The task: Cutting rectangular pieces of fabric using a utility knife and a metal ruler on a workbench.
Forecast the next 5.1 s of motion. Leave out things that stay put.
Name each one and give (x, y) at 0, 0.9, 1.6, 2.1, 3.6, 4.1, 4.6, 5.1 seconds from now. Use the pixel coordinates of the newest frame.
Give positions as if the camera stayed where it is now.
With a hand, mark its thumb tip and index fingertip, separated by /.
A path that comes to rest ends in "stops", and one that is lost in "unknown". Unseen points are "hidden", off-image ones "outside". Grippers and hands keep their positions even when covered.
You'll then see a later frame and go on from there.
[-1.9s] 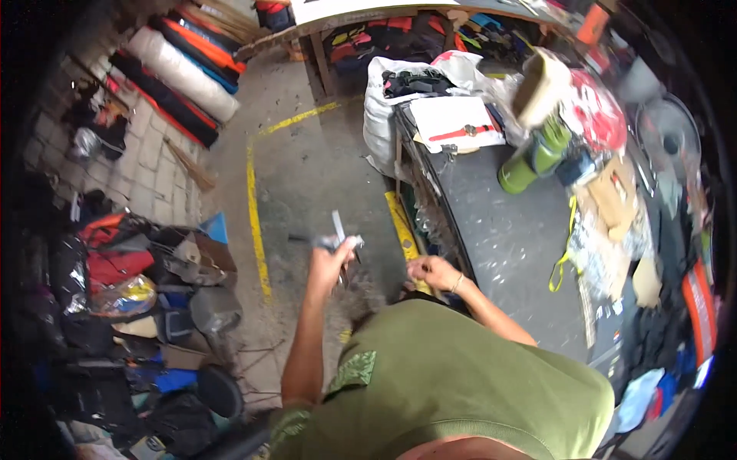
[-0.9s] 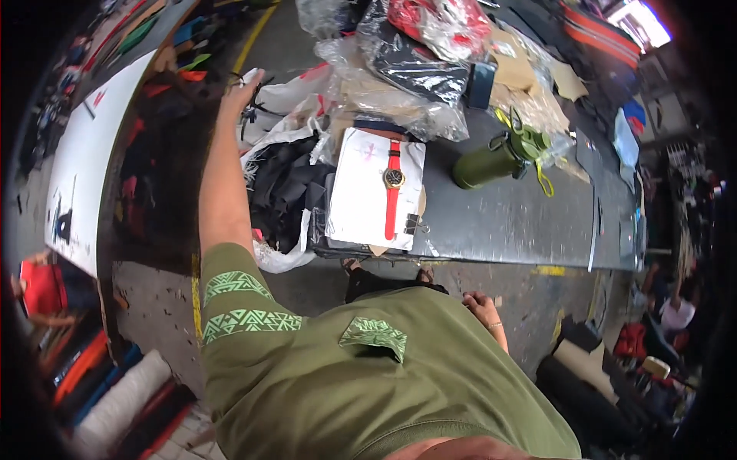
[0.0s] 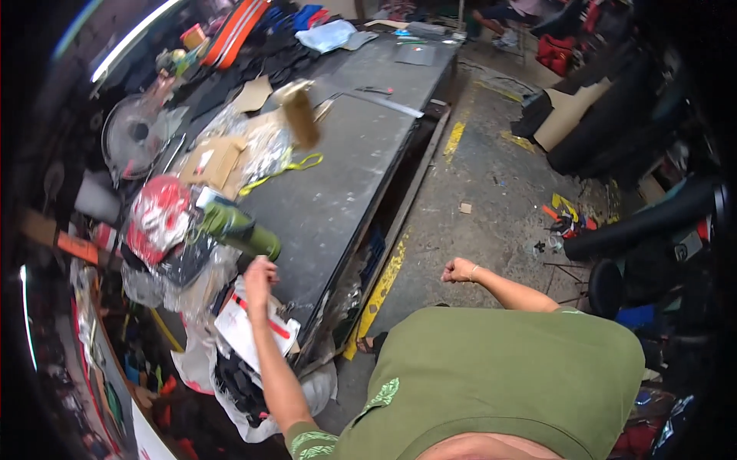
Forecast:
silver utility knife: (374, 90) (374, 90) (374, 90) (379, 96) (398, 75) stops
translucent plastic blade case: hidden hidden (411, 35) (411, 35) (432, 54) (420, 50) (423, 56) (426, 54)
left hand: (266, 261)/(275, 265) (434, 130)/(447, 140) (387, 98)/(374, 99) (394, 102)/(379, 104) (439, 61)/(436, 67) (426, 60)/(420, 66) (428, 64)/(424, 70) (431, 62)/(427, 65)
right hand: (445, 280)/(452, 281) (474, 195)/(475, 184) (493, 144)/(491, 148) (427, 46)/(427, 45) (426, 43)/(428, 50) (424, 53)/(418, 57) (426, 61)/(425, 63) (430, 56)/(430, 59)

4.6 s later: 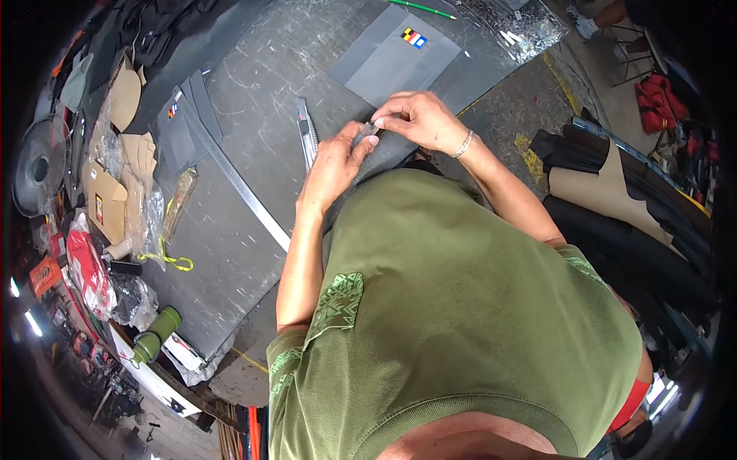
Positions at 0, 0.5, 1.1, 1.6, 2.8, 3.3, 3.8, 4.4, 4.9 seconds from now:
translucent plastic blade case: (367, 130) (365, 145) (368, 130) (401, 124) (394, 117) (395, 117) (397, 117) (394, 115) (392, 112)
long snap-off knife blade: hidden hidden hidden (363, 150) (388, 127) (389, 123) (390, 122) (382, 121) (386, 117)
left hand: (379, 139)/(369, 137) (381, 150)/(375, 139) (320, 159)/(314, 155) (358, 146)/(369, 146) (393, 130)/(395, 124) (393, 129)/(394, 122) (393, 127)/(392, 117) (392, 126)/(388, 121) (389, 117)/(390, 117)
right hand: (384, 122)/(384, 117) (389, 132)/(389, 130) (391, 115)/(394, 114) (405, 58)/(382, 79) (413, 44)/(403, 69) (418, 45)/(408, 69) (423, 46)/(413, 70) (424, 44)/(414, 72) (438, 41)/(421, 69)

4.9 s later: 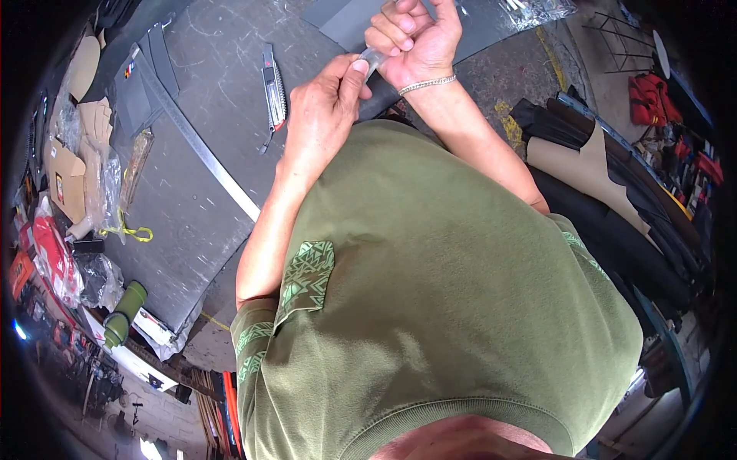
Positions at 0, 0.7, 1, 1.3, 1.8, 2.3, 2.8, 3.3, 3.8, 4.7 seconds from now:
silver utility knife: (273, 86) (273, 86) (273, 86) (273, 86) (273, 86) (273, 86) (273, 86) (273, 86) (272, 81) (254, 57)
translucent plastic blade case: (375, 55) (372, 56) (378, 50) (386, 50) (387, 57) outside outside outside stops
long snap-off knife blade: (364, 66) (363, 70) (364, 65) (368, 65) (369, 69) (352, 80) (344, 85) (336, 91) stops
orange knife end cap: (278, 125) (278, 125) (278, 125) (278, 125) (278, 125) (278, 125) (278, 125) (278, 125) (278, 122) (300, 28)
left hand: (368, 63)/(369, 64) (369, 67)/(367, 63) (366, 64)/(364, 65) (371, 64)/(367, 65) (373, 71)/(371, 71) (371, 91)/(349, 87) (483, 104)/(487, 74) (595, 434)/(600, 411) (296, 65)/(266, 55) (287, 51)/(263, 33)
right hand: outside/(413, 13) outside/(400, 13) outside/(408, 12) outside/(409, 15) outside/(399, 16) (367, 37)/(354, 41) outside outside (373, 42)/(363, 46) (316, 30)/(304, 41)

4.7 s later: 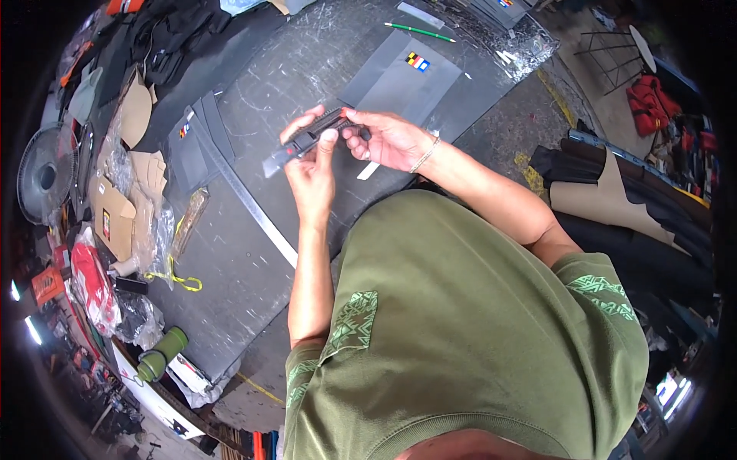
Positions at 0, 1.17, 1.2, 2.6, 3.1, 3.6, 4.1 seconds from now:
silver utility knife: (309, 136) (302, 152) (295, 155) (305, 163) stops
long snap-off knife blade: (370, 169) (370, 169) (370, 169) (370, 169) (370, 169) (381, 157) (390, 164)
short worn knife blade: (274, 163) hidden hidden (465, 42) hidden hidden hidden
orange knife end cap: (344, 113) (313, 113) (316, 115) (324, 135) stops
red and black knife slider: (291, 149) hidden hidden hidden hidden (444, 90) (416, 142)
left hand: (336, 132)/(315, 115) (319, 155)/(296, 145) (311, 157)/(288, 148) (308, 157)/(292, 143) (362, 157)/(359, 152) (379, 168)/(375, 154) (388, 172)/(382, 156)
right hand: (355, 113)/(346, 122) (313, 101)/(310, 109) (313, 107)/(312, 113) (474, 46)/(471, 47) (469, 34)/(475, 35) (451, 90)/(447, 86) (421, 147)/(417, 137)

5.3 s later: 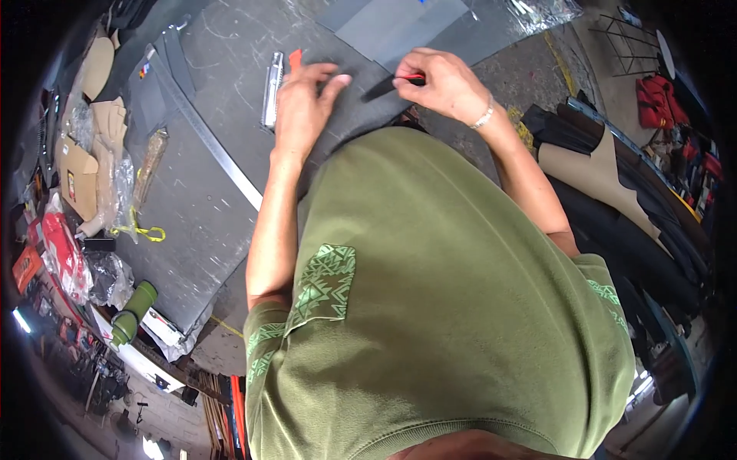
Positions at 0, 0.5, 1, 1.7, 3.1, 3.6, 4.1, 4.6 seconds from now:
silver utility knife: (272, 91) (266, 92) (234, 54) (232, 59) (214, 135) (220, 105) (238, 76) (210, 75)
long snap-off knife blade: (382, 87) outside (324, 71) (318, 78) hidden hidden hidden hidden
orange knife end cap: (295, 59) (295, 59) (295, 59) hidden (298, 63) (269, 93) (285, 82) hidden
left hand: (348, 82)/(332, 73) (277, 87)/(262, 80) (231, 39)/(229, 29) (207, 58)/(220, 27) (193, 134)/(207, 115) (188, 106)/(209, 86) (202, 74)/(228, 57) (207, 74)/(210, 55)
right hand: (405, 85)/(412, 77) outside (367, 86)/(371, 91) (351, 94)/(357, 93) (298, 59)/(289, 56) (283, 101)/(290, 92) (294, 89)/(297, 91) (269, 153)/(285, 128)

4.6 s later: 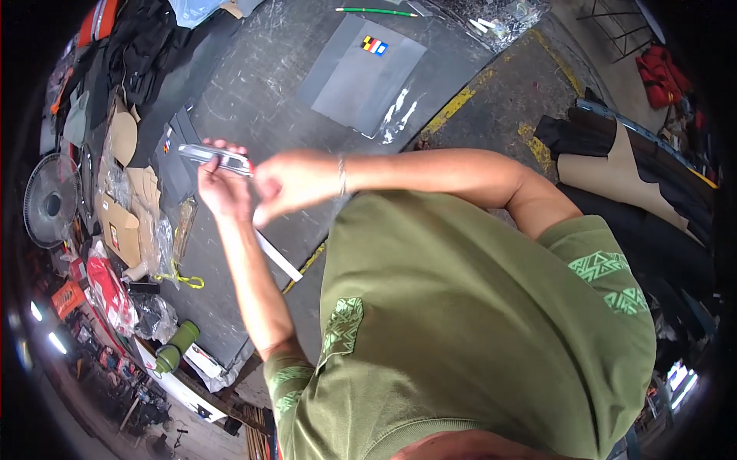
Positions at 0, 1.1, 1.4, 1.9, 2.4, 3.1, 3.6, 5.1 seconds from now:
silver utility knife: (217, 159) (342, 53) (390, 67) (417, 92) (408, 21) (369, 5) (377, 3) (423, 19)
long metal ruler: (233, 213) (233, 213) (233, 213) (233, 213) (233, 213) (233, 213) (233, 213) (215, 207)
orange knife end cap: hidden (362, 89) (411, 112) (422, 139) hidden hidden hidden hidden
grey fabric piece with flag patch: (360, 75) (360, 75) (360, 75) (364, 75) (366, 76) (362, 75) (351, 96) (372, 72)
left hand: (214, 157)/(214, 139) (330, 42)/(336, 34) (364, 60)/(359, 47) unknown
right hand: (265, 228)/(278, 203) (354, 63)/(343, 51) (399, 77)/(391, 75) (419, 105)/(418, 95) (419, 34)/(417, 30) (383, 14)/(384, 0) (389, 13)/outside (426, 34)/(434, 23)

